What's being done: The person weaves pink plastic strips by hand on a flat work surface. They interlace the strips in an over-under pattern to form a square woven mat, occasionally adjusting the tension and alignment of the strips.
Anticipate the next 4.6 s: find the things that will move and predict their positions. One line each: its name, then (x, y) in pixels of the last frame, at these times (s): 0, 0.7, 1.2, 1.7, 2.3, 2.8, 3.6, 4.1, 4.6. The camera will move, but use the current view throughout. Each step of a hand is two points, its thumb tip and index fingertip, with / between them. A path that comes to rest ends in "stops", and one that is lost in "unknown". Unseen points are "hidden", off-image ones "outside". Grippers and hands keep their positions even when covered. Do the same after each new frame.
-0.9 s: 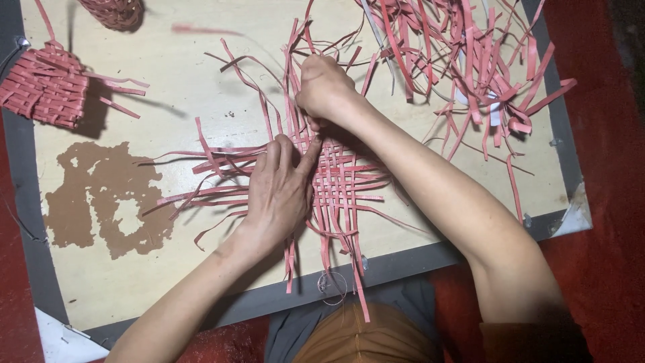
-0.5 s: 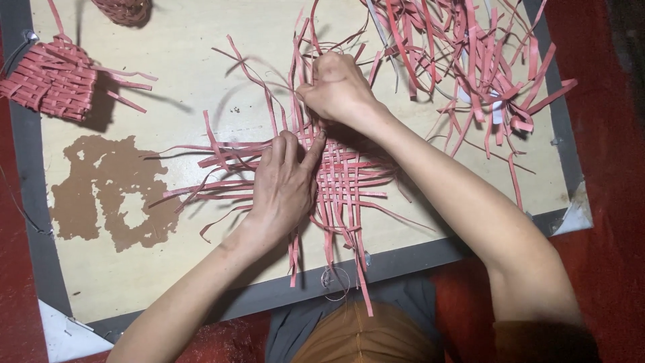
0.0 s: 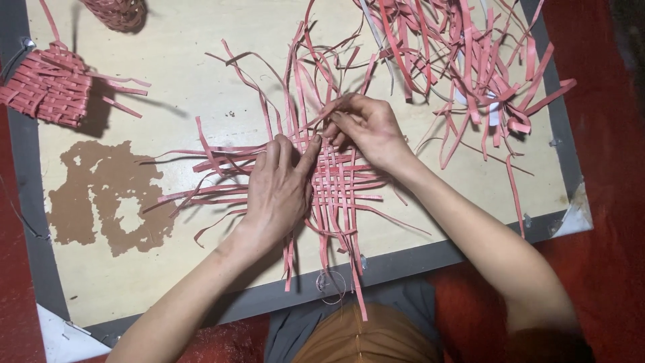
left hand: (304, 178)/(316, 138) (306, 179)/(316, 140) (304, 180)/(304, 134) (304, 181)/(304, 132) (304, 179)/(308, 131) (300, 179)/(329, 138) (300, 181)/(325, 139) stops
right hand: (334, 116)/(325, 112) (309, 121)/(300, 117) (321, 134)/(326, 135) (327, 133)/(331, 137) (343, 118)/(339, 124) (343, 124)/(345, 121) (335, 120)/(326, 115) (317, 104)/(318, 104) (315, 103)/(308, 102)

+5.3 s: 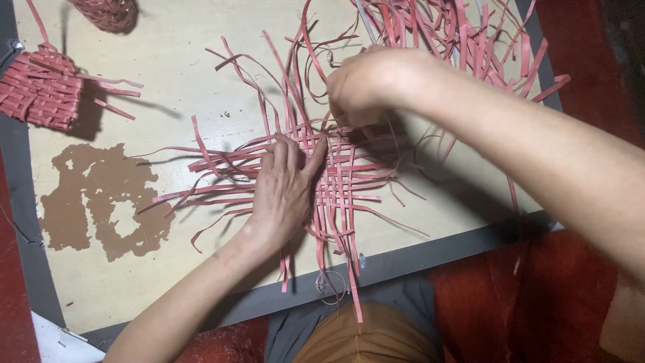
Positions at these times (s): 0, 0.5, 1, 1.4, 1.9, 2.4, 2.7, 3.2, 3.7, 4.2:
pink plastic strip: (304, 125) (303, 124) (306, 122) (305, 123) (312, 123) (316, 128) (312, 123) (312, 123) (315, 123) (319, 122)
left hand: (296, 176)/(323, 134) (295, 181)/(321, 137) (295, 182)/(322, 138) (295, 180)/(317, 133) (305, 179)/(303, 121) (304, 177)/(306, 126) (304, 176)/(324, 128) (313, 170)/(329, 140) (315, 168)/(341, 133) (317, 166)/(343, 133)
right hand: (363, 121)/(348, 122) (365, 117)/(361, 119) (333, 116)/(333, 115) (338, 125)/(341, 128) (332, 120)/(335, 124) (339, 127)/(341, 126) (357, 114)/(354, 113) (347, 116)/(346, 119) (347, 115)/(340, 114) (362, 117)/(357, 116)

